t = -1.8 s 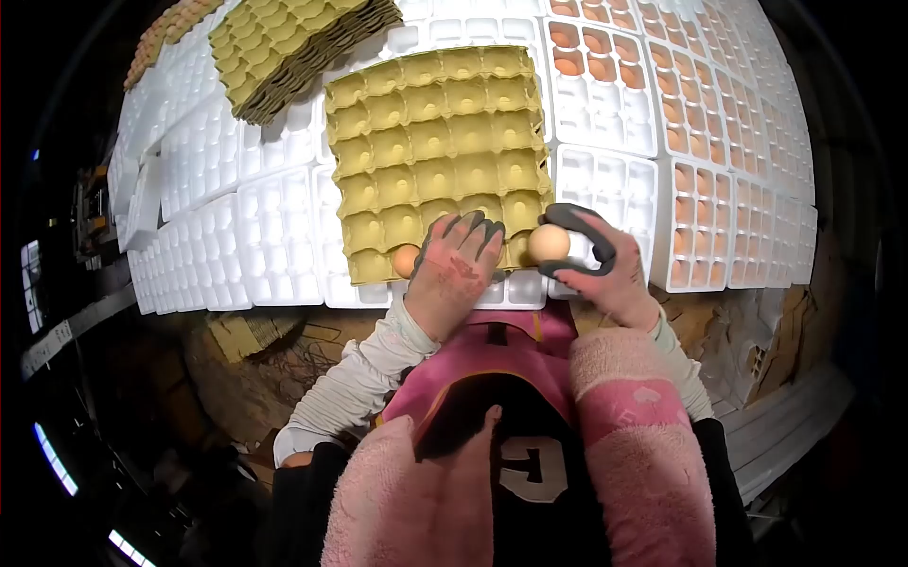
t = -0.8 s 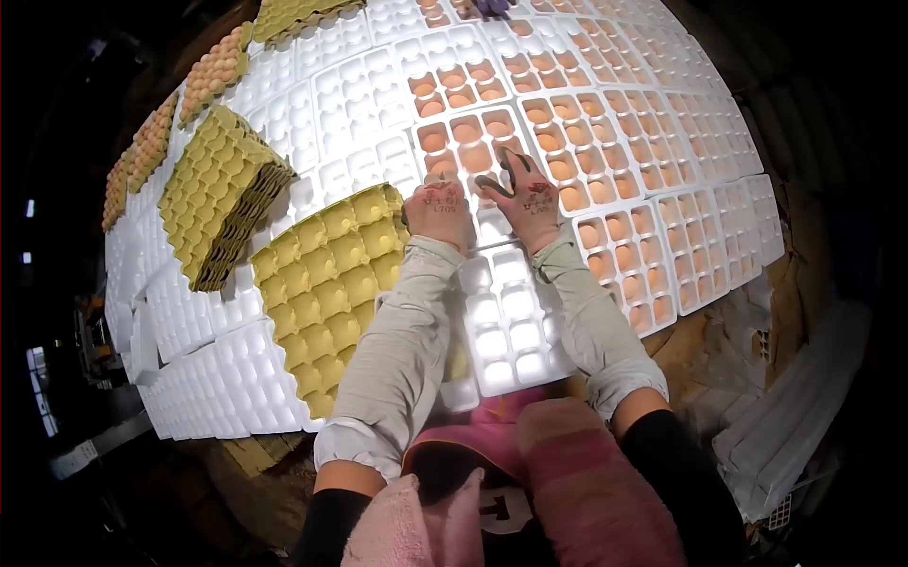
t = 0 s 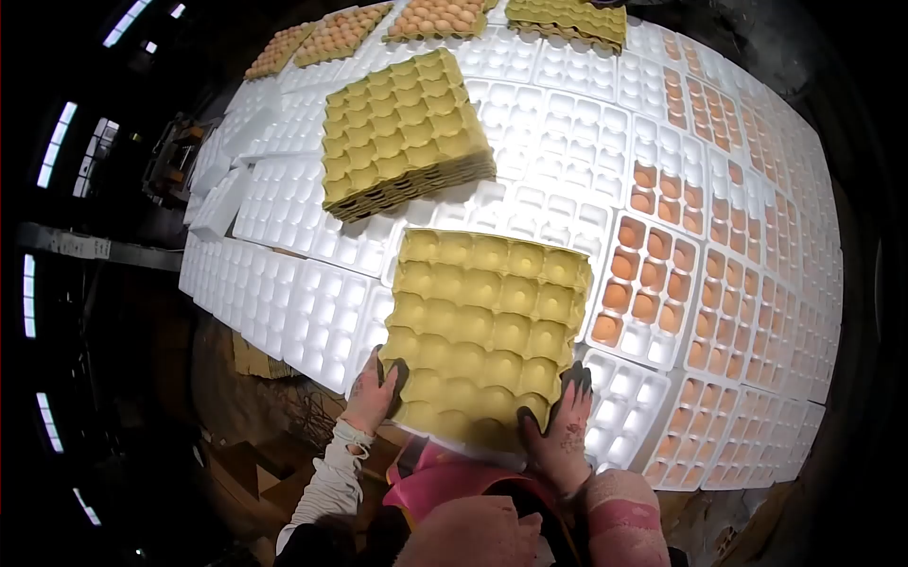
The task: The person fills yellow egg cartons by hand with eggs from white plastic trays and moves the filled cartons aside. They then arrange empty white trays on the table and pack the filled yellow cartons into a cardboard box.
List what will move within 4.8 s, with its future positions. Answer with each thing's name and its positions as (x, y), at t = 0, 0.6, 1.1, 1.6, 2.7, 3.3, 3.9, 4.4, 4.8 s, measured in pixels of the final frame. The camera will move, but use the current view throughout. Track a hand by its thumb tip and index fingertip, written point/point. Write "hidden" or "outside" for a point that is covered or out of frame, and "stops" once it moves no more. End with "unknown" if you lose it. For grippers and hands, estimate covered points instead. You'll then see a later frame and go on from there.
yellow pulp egg carton: (482, 337) (389, 121) (372, 126) stops
handful of brown eggs: hidden (498, 273) (489, 257) (481, 280) (681, 337) (660, 356) hidden hidden hidden
handful of brown eggs: hidden (430, 264) (421, 255) (419, 281) (637, 311) hidden hidden hidden hidden
handful of brown eggs: hidden hidden hidden hidden hidden (565, 317) (560, 339) (609, 375) (580, 372)
handful of brown eggs: hidden hidden hidden hidden hidden hidden (503, 273) (468, 268) (535, 304)
left hand: (397, 370)/(377, 344) (348, 165)/(333, 161) (401, 258)/(409, 221) (403, 292)/(410, 256) (636, 352)/(653, 330) (532, 295)/(546, 252) (516, 284)/(510, 252) (474, 248)/(494, 242) (531, 307)/(536, 289)
right hand: (527, 417)/(571, 373) (447, 109)/(476, 90) (473, 252)/(477, 223) (454, 287)/(454, 257) (682, 350)/(702, 333) (559, 305)/(569, 276) (564, 346)/(560, 315) (623, 363)/(621, 329) (592, 378)/(592, 359)

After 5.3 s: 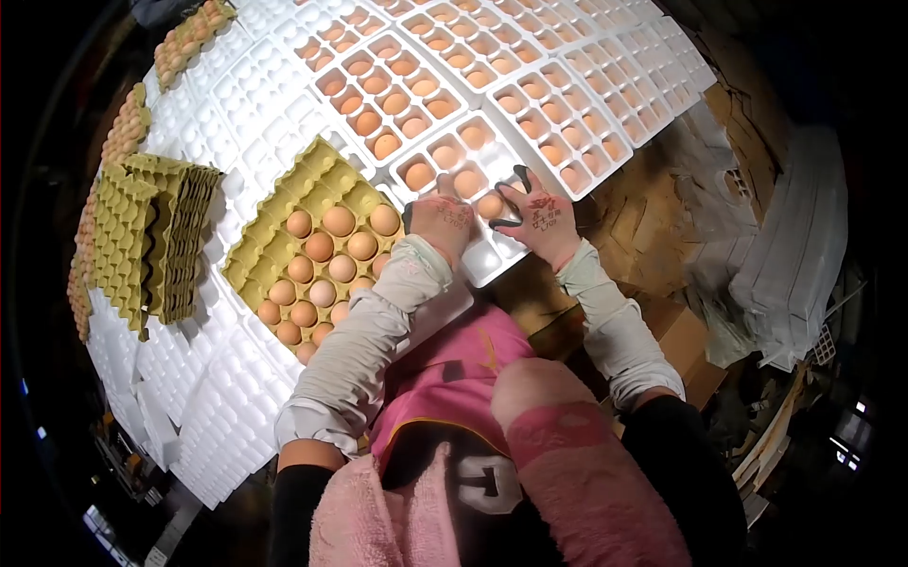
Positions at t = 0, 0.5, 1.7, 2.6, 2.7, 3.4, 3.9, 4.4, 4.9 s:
handful of brown eggs: (491, 204) (493, 156) hidden hidden hidden hidden hidden hidden hidden
handful of brown eggs: (457, 191) (463, 218) hidden hidden hidden hidden hidden hidden hidden
handful of brown eggs: hidden (362, 218) (379, 217) (526, 220) (510, 228) hidden hidden hidden hidden
handful of brown eggs: hidden (303, 224) (281, 218) (258, 303) (255, 310) (241, 317) (221, 113) (249, 90) (247, 113)
handful of brown eggs: hidden hidden hidden (367, 287) (367, 287) (327, 259) (272, 74) (272, 70) (283, 80)
left hand: (459, 228)/(458, 217) (502, 266)/(518, 233) (280, 222)/(281, 214) (218, 308)/(249, 280) (214, 317)/(242, 287) (201, 328)/(221, 295) (219, 132)/(221, 105) (239, 65)/(240, 53) (227, 268)/(213, 251)
right hand: (501, 223)/(503, 186) (532, 237)/(524, 207) (388, 200)/(366, 182) (523, 236)/(524, 202) (511, 229)/(509, 191) (330, 270)/(323, 255) (285, 43)/(254, 63) (254, 73)/(254, 57) (531, 192)/(541, 170)

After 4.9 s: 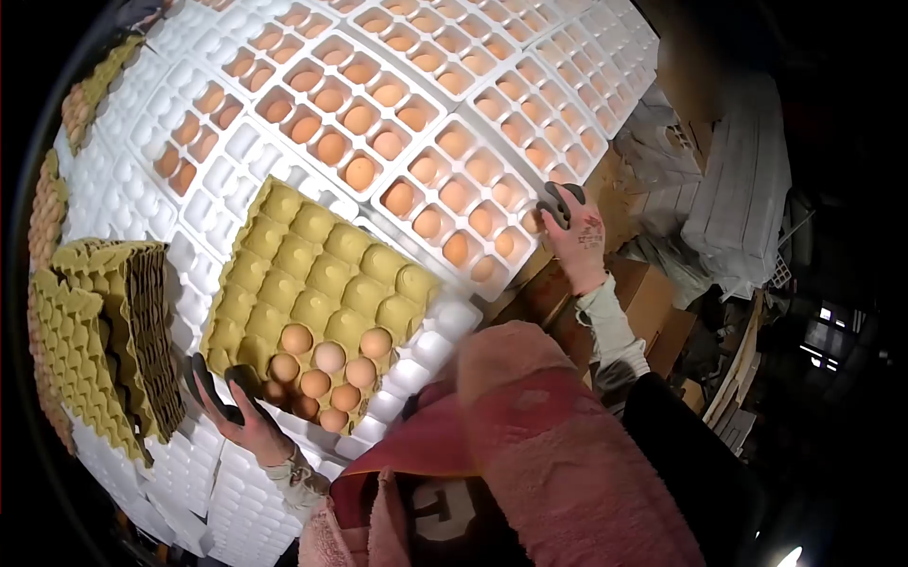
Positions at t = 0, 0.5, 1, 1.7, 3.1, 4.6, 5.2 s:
yellow pulp egg carton: (315, 305) (308, 304) (265, 398) stops
handful of brown eggs: hidden (296, 337) (296, 337) (238, 443) (252, 199) (252, 161) (252, 161)
handful of brown eggs: hidden (273, 391) (273, 391) (299, 524) (221, 230) (210, 228) (210, 228)
handful of brown eggs: hidden hidden hidden hidden hidden (262, 303) (264, 206)
handful of brown eggs: hidden hidden hidden hidden hidden (281, 511) (238, 258)
left hand: (226, 376)/(199, 359) (288, 410)/(279, 401) (253, 489)/(267, 486) (278, 545)/(285, 524) (220, 245)/(213, 205) (296, 509)/(263, 498) (283, 271)/(260, 246)
right hand: (537, 212)/(544, 188) (391, 252)/(391, 220) (288, 379)/(289, 362) (240, 468)/(221, 454) (246, 198)/(230, 154) (266, 307)/(254, 287) (280, 209)/(262, 179)

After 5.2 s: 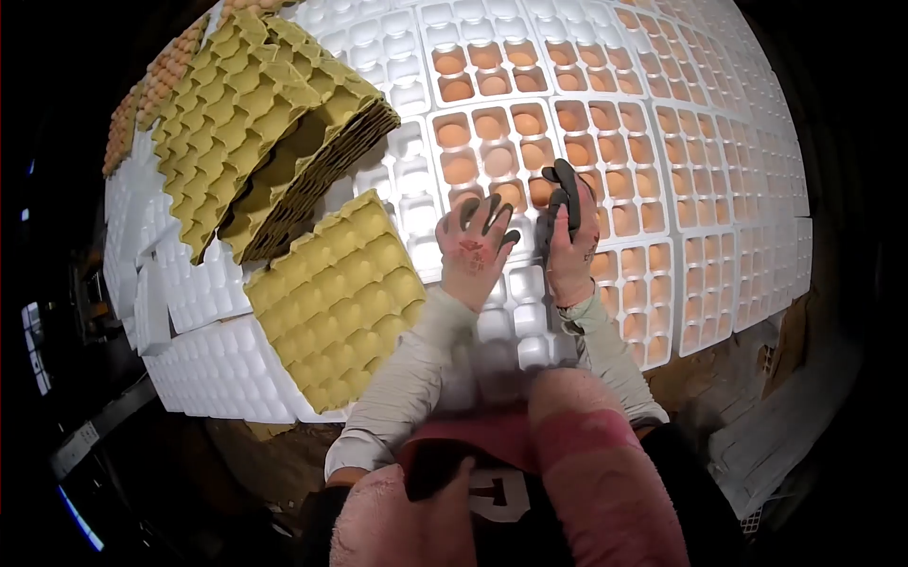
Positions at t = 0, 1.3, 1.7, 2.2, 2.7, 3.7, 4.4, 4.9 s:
yellow pulp egg carton: (340, 301) (226, 115) (277, 118) (238, 103) (210, 429) hidden hidden hidden
stack of empty yellow cartons: (301, 173) (301, 173) (283, 142) (238, 130) (219, 436) (264, 438) hidden hidden
left hand: (502, 244)/(504, 211) (196, 231)/(177, 212) (226, 214)/(203, 206) (197, 275)/(192, 258) (259, 535)/(250, 521) (292, 521)/(292, 519) (412, 464)/(411, 467) (419, 464)/(422, 460)
right hand: (553, 207)/(557, 172) (257, 93)/(294, 75) (350, 81)/(363, 63) (363, 90)/(364, 88) (245, 412)/(244, 404) (257, 462)/(256, 462) (434, 521)/(437, 515) (441, 521)/(439, 509)

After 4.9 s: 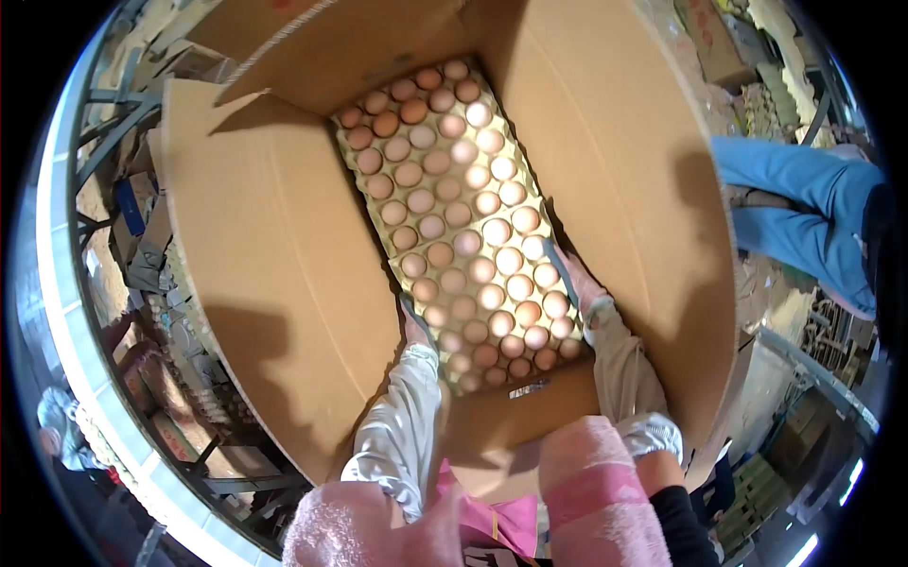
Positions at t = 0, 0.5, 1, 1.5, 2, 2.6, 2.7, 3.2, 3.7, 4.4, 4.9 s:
stack of egg-filled yellow cartons: (491, 302) (544, 306) (313, 486) (104, 397) (103, 432) (105, 467) stops
white foam egg tray: hidden hidden outside outside outside (289, 565) (292, 557) outside outside outside outside
left hand: (399, 294)/(417, 283) (407, 364)/(402, 338) outside/(190, 547) (117, 503)/(128, 493) (147, 537)/(147, 535) outside outside outside outside outside outside
right hand: (548, 241)/(534, 242) (602, 285)/(597, 252) (203, 459)/(226, 398) (143, 401)/(152, 372) unknown

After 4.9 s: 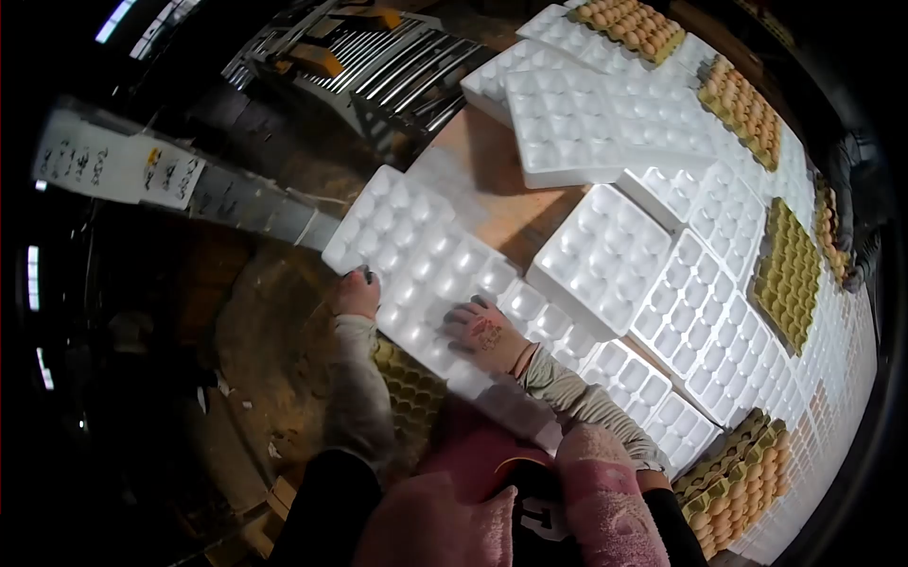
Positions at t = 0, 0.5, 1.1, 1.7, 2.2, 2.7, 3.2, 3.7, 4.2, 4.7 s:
white foam egg tray: (563, 125) (531, 95) (453, 139) (533, 166) hidden hidden hidden hidden hidden hidden
white foam egg tray: (657, 123) (648, 126) (531, 179) (665, 264) hidden hidden hidden hidden hidden hidden
handful of brown eggs: hidden hidden hidden hidden (782, 496) (798, 496) (782, 470) (820, 408) (822, 385) (822, 417)
handful of brown eggs: hidden hidden hidden hidden (774, 432) (774, 451) (794, 432) (820, 395) (809, 366) (817, 399)
left hand: (374, 276)/(368, 266) (502, 166)/(498, 140) (390, 159)/(404, 143) (505, 167)/(513, 149) (771, 448)/(794, 427) (779, 465)/(791, 450) (785, 468)/(799, 448) (814, 417)/(823, 403) (818, 368)/(831, 358) (761, 504)/(784, 490)
right hand: (456, 348)/(449, 332) (663, 166)/(657, 146) (552, 227)/(547, 207) (639, 394)/(666, 367) (776, 506)/(792, 493) (804, 501)/(810, 480) (776, 482)/(786, 476) (832, 410)/(822, 402) (829, 385)/(838, 379) (765, 510)/(779, 499)

